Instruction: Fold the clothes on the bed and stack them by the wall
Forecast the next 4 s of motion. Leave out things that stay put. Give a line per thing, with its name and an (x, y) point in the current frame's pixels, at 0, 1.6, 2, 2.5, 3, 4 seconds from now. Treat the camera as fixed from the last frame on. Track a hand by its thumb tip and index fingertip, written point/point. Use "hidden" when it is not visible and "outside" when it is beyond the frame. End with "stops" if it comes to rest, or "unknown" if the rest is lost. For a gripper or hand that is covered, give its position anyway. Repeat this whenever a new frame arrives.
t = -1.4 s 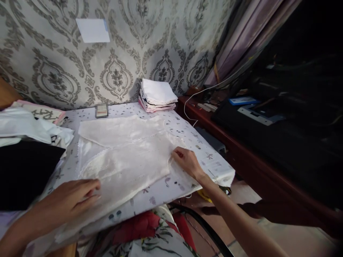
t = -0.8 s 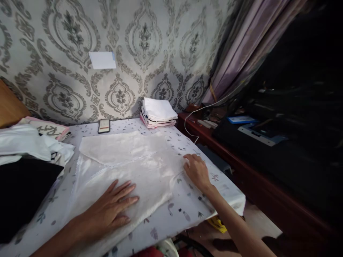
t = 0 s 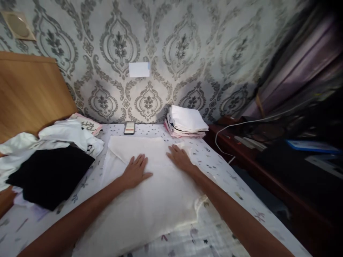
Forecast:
cream white garment: (147, 184) (144, 183) (148, 180) (142, 174) (143, 170) (150, 166)
left hand: (152, 173)/(148, 159) (121, 196)/(127, 182) (107, 246)/(117, 227) (104, 180)/(107, 179) (108, 176)/(104, 166) (127, 185)/(128, 168)
right hand: (168, 153)/(169, 148) (173, 225)/(161, 205) (191, 227)/(181, 215) (182, 182)/(181, 187) (176, 172)/(176, 174) (151, 188)/(146, 171)

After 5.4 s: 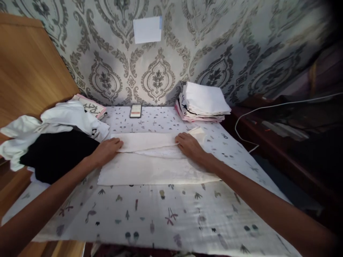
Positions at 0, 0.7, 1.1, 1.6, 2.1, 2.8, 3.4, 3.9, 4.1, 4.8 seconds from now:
left hand: (115, 146)/(120, 148) (102, 146)/(113, 145) (119, 135)/(120, 134) (126, 137)/(127, 130) (136, 152)/(135, 141) (137, 152)/(136, 140) (124, 140)/(125, 135) (119, 159)/(120, 160) (118, 167)/(120, 165) (115, 133)/(117, 134)
right hand: (181, 141)/(177, 143) (179, 144)/(174, 144) (156, 147)/(153, 147) (155, 145)/(154, 146) (162, 136)/(165, 128) (177, 128)/(179, 123) (158, 141)/(158, 133) (151, 144)/(146, 136) (126, 153)/(120, 149) (117, 158)/(113, 152)

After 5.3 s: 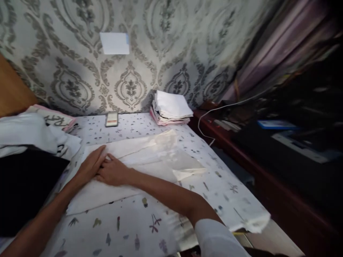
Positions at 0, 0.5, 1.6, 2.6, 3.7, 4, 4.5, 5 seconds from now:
cream white garment: (138, 165) (138, 169) (141, 164) (139, 165) (138, 176) (142, 177) (142, 176) (146, 177)
left hand: (104, 151)/(105, 144) (124, 144)/(124, 140) (137, 133)/(137, 130) (91, 153)/(93, 150) unknown
right hand: (94, 178)/(96, 171) (181, 161)/(177, 151) (190, 148)/(189, 147) (181, 137)/(175, 137) (207, 173)/(200, 174) (200, 170)/(187, 167) (154, 171)/(148, 158) (188, 157)/(185, 148)

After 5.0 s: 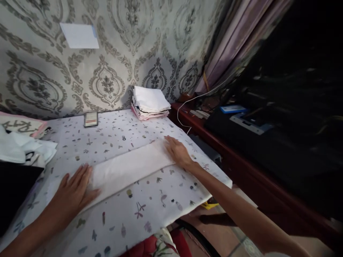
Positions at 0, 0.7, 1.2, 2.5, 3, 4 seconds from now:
cream white garment: (129, 169) (120, 170) (109, 173) (109, 175) (101, 177) (54, 186)
left hand: (95, 190)/(94, 166) (145, 157)/(147, 153) (107, 160)/(104, 163) (112, 158)/(114, 153) (118, 166)/(125, 155) (27, 205)/(41, 205)
right hand: (166, 145)/(164, 138) (163, 145)/(167, 146) (102, 181)/(97, 184) (108, 189)/(100, 190) (130, 184)/(123, 174) (42, 210)/(20, 208)

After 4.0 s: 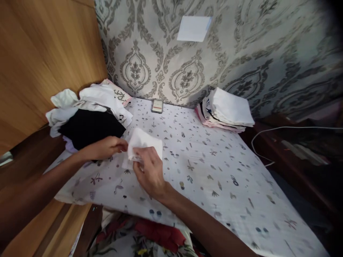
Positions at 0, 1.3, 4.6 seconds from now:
cream white garment: (144, 147) (141, 156) (242, 132)
black T-shirt: (91, 127) (91, 127) (100, 137)
left hand: (127, 150)/(130, 154) (139, 149)/(139, 140) (122, 116)/(123, 115)
right hand: (139, 159)/(131, 151) (153, 153)/(158, 143) (224, 129)/(228, 127)

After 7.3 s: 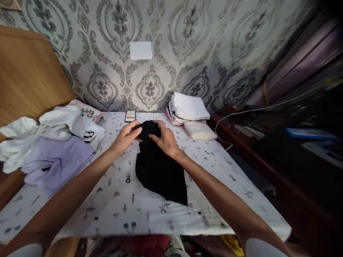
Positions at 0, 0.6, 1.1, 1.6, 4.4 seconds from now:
black T-shirt: (159, 166) (175, 139) (163, 146) (153, 160) (148, 167)
left hand: (142, 129)/(142, 127) (155, 172)/(161, 166) (84, 132)/(83, 125) (109, 164)/(101, 166) (81, 180)/(72, 186)
right hand: (151, 134)/(152, 123) (203, 61)/(199, 53) (235, 114)/(236, 105) (194, 182)/(201, 180) (210, 204)/(220, 211)

